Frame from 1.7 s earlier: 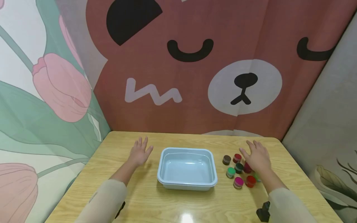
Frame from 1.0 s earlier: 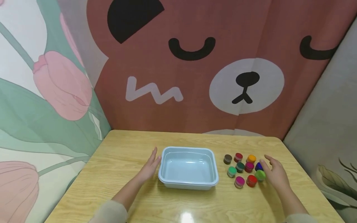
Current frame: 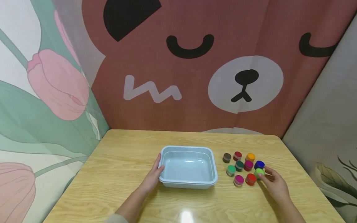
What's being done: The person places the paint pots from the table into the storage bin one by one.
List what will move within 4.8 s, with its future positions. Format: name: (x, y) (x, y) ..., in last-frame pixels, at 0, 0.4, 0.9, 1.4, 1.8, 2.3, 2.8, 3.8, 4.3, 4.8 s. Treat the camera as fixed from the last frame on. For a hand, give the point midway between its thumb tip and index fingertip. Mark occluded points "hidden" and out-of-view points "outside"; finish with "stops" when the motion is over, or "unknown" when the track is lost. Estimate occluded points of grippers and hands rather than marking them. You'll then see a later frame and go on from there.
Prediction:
lime green paint pot: (259, 173) (259, 173) (261, 174) (261, 170) (252, 161) (232, 152) (209, 150) (178, 156) (175, 161) (174, 162)
right hand: (264, 170) (263, 170) (265, 170) (263, 167) (253, 159) (232, 150) (208, 148) (177, 156) (172, 161) (172, 161)

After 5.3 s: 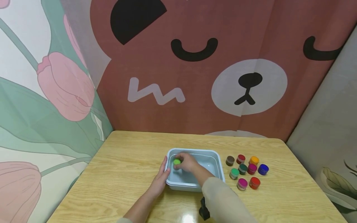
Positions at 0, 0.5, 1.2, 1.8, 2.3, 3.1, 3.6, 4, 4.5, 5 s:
bright red paint pot: (254, 183) (254, 183) (254, 183) (254, 183) (254, 183) (255, 183) (256, 181) (257, 177) (254, 170) (242, 162)
right hand: (175, 163) (183, 158) (216, 153) (245, 162) (255, 172) (255, 179) (254, 178) (256, 173) (253, 167) (240, 160)

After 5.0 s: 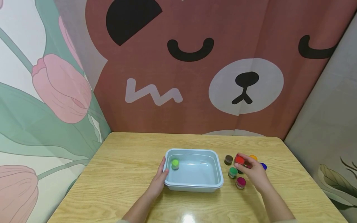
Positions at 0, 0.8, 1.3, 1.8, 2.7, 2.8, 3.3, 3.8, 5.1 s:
bright red paint pot: (239, 161) (212, 156) (197, 156) (187, 157) (183, 163) stops
right hand: (238, 159) (210, 155) (196, 155) (186, 156) (182, 163) (181, 164) (181, 165) (185, 162) (219, 156)

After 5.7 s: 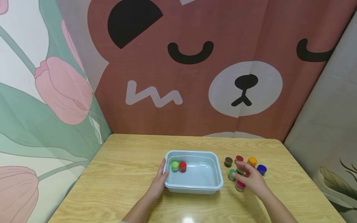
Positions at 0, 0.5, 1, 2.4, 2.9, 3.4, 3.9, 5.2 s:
bright pink paint pot: (240, 185) (240, 185) (241, 185) (236, 173) (224, 165) (210, 159) (197, 157) (191, 165)
right hand: (235, 168) (240, 178) (240, 182) (235, 171) (223, 163) (208, 157) (196, 156) (189, 166)

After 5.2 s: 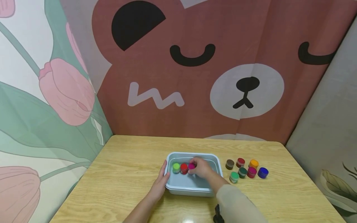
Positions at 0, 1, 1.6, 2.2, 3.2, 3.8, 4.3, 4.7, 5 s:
mint green paint pot: (234, 177) (234, 177) (234, 177) (234, 177) (234, 177) (235, 177) (235, 175) (232, 167) (225, 161)
right hand: (190, 168) (197, 162) (211, 157) (229, 162) (235, 173) (235, 175) (236, 172) (232, 165) (225, 159)

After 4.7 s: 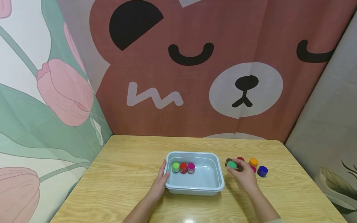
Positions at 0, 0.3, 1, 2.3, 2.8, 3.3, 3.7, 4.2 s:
mint green paint pot: (231, 166) (225, 160) (203, 158) (198, 167) stops
right hand: (231, 164) (224, 158) (202, 157) (197, 168) (196, 167) (197, 162) (206, 155) (234, 153)

